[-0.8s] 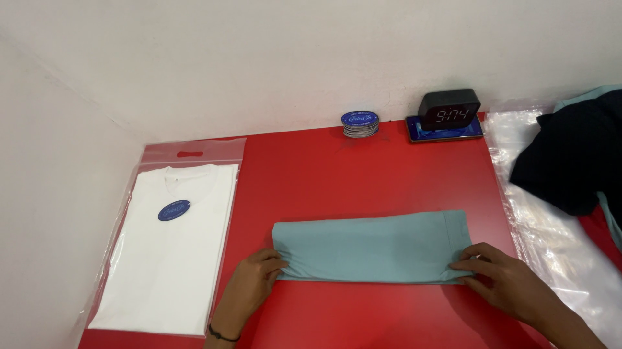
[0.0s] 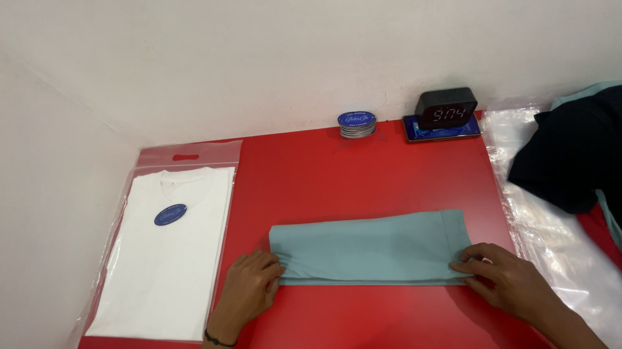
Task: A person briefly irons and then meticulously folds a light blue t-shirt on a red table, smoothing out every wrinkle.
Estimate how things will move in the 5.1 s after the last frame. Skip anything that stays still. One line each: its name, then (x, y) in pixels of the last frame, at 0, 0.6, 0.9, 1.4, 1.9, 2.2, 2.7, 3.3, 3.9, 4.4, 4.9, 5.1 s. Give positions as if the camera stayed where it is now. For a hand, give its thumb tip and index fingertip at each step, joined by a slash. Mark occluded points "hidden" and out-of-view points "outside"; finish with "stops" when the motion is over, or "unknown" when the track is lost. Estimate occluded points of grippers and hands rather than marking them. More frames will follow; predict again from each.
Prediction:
left hand: (271, 274)/(279, 276) (326, 244)/(335, 233) (372, 253)/(373, 221) (340, 253)/(322, 217) (279, 252)/(267, 244) (281, 259)/(270, 266) (280, 267)/(270, 268) (284, 268)/(276, 235) (355, 257)/(350, 223) (320, 260)/(303, 224) stops
right hand: (466, 277)/(454, 267) (419, 249)/(413, 223) (386, 258)/(379, 222) (416, 251)/(422, 207) (419, 250)/(425, 206) (419, 250)/(424, 207) (419, 249)/(425, 207) (419, 250)/(426, 206) (417, 253)/(426, 206) (411, 256)/(423, 206) (362, 271)/(358, 224) (391, 264)/(391, 218)

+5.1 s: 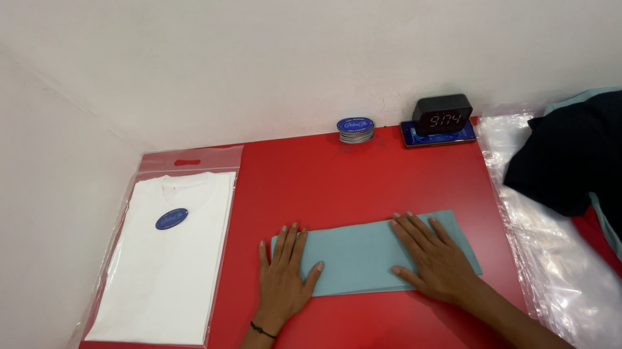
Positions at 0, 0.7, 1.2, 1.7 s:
light blue folded t-shirt: (373, 257) (394, 206) (402, 190) (403, 190)
left hand: (321, 263)/(304, 228) (349, 209)/(335, 180) (359, 192)/(345, 166) (353, 191)/(343, 171)
right hand: (392, 268)/(391, 222) (419, 215)/(425, 178) (427, 196)/(432, 161) (465, 198)/(474, 172)

